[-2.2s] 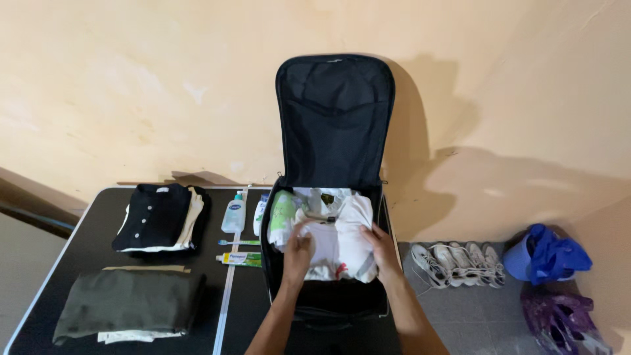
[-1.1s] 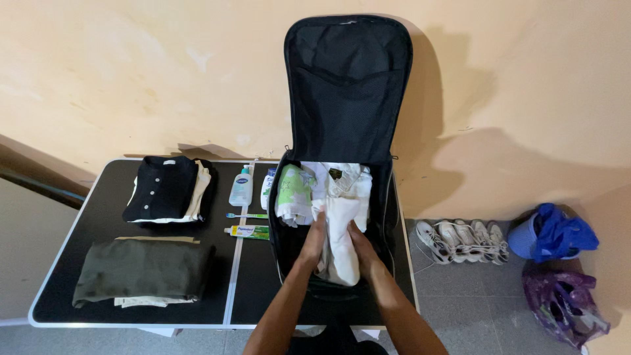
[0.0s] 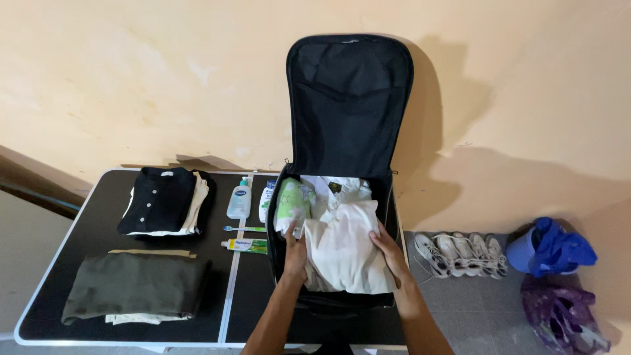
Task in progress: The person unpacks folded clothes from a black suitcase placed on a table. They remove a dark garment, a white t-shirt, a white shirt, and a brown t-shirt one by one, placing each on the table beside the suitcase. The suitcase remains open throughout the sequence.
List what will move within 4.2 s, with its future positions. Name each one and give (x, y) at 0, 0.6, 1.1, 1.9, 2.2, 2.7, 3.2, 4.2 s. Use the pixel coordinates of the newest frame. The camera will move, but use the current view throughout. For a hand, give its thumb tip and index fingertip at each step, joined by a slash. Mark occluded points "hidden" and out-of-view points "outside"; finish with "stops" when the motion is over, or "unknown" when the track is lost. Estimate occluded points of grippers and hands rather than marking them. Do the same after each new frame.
white t-shirt with red logo: (345, 250) (345, 245) (340, 240) stops
left hand: (307, 234)/(297, 226) (314, 229)/(311, 224) (300, 210)/(300, 215) (310, 216)/(305, 221) (311, 219)/(300, 208) (308, 224)/(300, 200) (308, 221)/(300, 199) (314, 224)/(299, 201)
right hand: (371, 235)/(369, 216) (378, 224)/(371, 212) (369, 226)/(373, 205) (372, 223)/(380, 205) (373, 226)/(374, 210) (371, 227)/(379, 206) stops

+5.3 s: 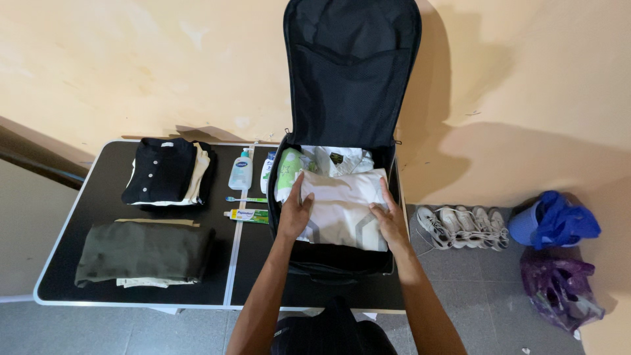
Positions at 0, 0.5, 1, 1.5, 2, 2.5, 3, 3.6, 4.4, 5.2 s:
white t-shirt with red logo: (342, 209) (345, 208) (333, 221) (355, 225) (345, 219) (344, 221) (336, 223) (276, 220) (171, 206) (140, 186)
left hand: (313, 195)/(302, 173) (325, 204)/(336, 203) (313, 199)/(334, 198) (349, 214)/(335, 197) (315, 196)/(316, 190) (308, 196)/(306, 193) (299, 200)/(301, 198) (235, 197)/(239, 187) (123, 189)/(137, 179) (99, 165)/(114, 158)
right hand: (369, 206)/(382, 178) (323, 224)/(326, 183) (369, 205)/(365, 193) (356, 217)/(339, 211) (380, 201)/(387, 190) (390, 205)/(383, 200) (380, 206)/(375, 200) (320, 203)/(327, 197) (215, 186)/(226, 181) (177, 165)/(194, 159)

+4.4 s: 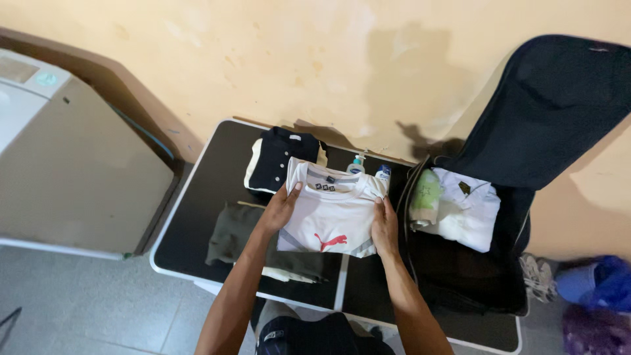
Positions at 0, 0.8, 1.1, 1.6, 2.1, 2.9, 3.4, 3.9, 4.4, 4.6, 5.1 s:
white t-shirt with red logo: (331, 209) (295, 179) (293, 164) stops
left hand: (300, 184)/(299, 174) (265, 151)/(268, 144) (267, 140)/(268, 131) (266, 139)/(264, 135) (265, 153)/(260, 144) (288, 174)/(282, 155) (286, 191)/(277, 164) (301, 190)/(292, 162) (332, 198)/(323, 171) (354, 203)/(346, 176) (408, 218)/(401, 191)
right hand: (378, 200)/(377, 193) (340, 168)/(348, 164) (336, 157)/(341, 148) (322, 154)/(326, 145) (316, 165)/(326, 157) (304, 191)/(313, 178) (316, 202)/(327, 181) (320, 198)/(333, 177) (341, 200)/(353, 178) (362, 204)/(376, 180) (415, 219)/(431, 195)

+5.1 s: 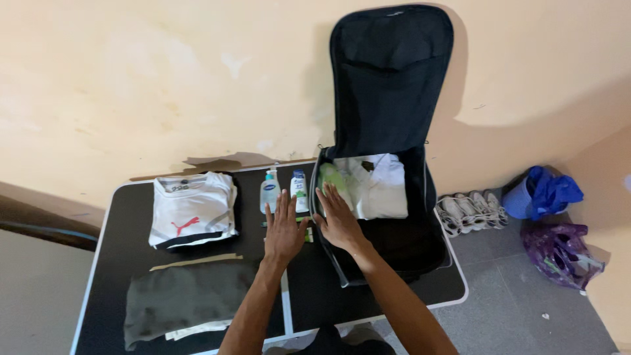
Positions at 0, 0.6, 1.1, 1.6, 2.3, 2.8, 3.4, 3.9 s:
left hand: (308, 218)/(292, 195) (363, 219)/(348, 198) (364, 220)/(354, 203) (352, 221)/(345, 203) (371, 260)/(355, 232) (352, 263)/(359, 235) (357, 266)/(362, 235) (372, 268)/(362, 242)
right hand: (314, 216)/(319, 187) (371, 217)/(376, 190) (371, 228)/(372, 196) (369, 216)/(360, 193) (372, 251)/(365, 220) (393, 257)/(367, 237) (391, 264)/(371, 238) (372, 228)/(364, 198)

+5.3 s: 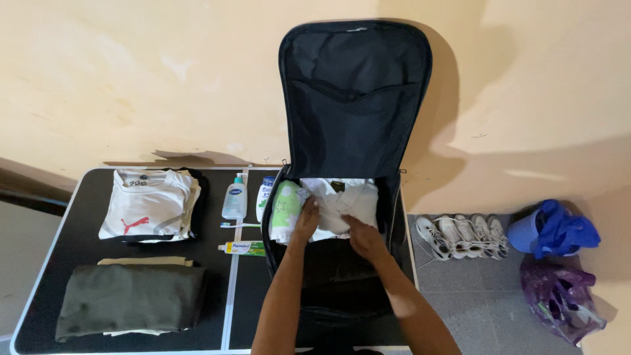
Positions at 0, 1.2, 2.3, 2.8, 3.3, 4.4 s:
white collared button-up shirt: (340, 205) (337, 206) (342, 246) (332, 265) (338, 267) (346, 270)
left hand: (318, 201)/(315, 191) (312, 205)/(319, 195) (338, 240)/(346, 226) (320, 257)/(334, 239) (311, 257)/(330, 237) (299, 257)/(302, 246)
right hand: (353, 230)/(344, 215) (354, 227)/(350, 210) (329, 255)/(335, 223) (347, 251)/(347, 221) (391, 252)/(367, 247) (388, 248)/(382, 233)

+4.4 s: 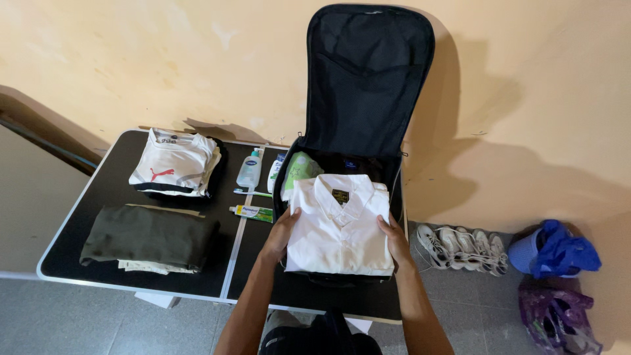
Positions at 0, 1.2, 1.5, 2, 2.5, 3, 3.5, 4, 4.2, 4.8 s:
white collared button-up shirt: (339, 225) (326, 209) (320, 216) (330, 222) (323, 211) (312, 215) (263, 205) (202, 188) (184, 183) (175, 176)
left hand: (299, 210)/(303, 205) (324, 209)/(332, 217) (301, 208)/(317, 208) (333, 210)/(324, 195) (287, 195)/(298, 200) (264, 199)/(281, 198) (214, 185)/(233, 181) (154, 167)/(175, 167) (135, 162)/(158, 166) (130, 158)/(144, 146)
right hand: (380, 217)/(377, 206) (319, 242)/(324, 204) (372, 201)/(365, 194) (359, 206)/(332, 201) (353, 203)/(370, 195) (354, 204)/(354, 192) (305, 197)/(296, 193) (245, 184)/(241, 181) (224, 181)/(223, 173) (213, 172)/(214, 169)

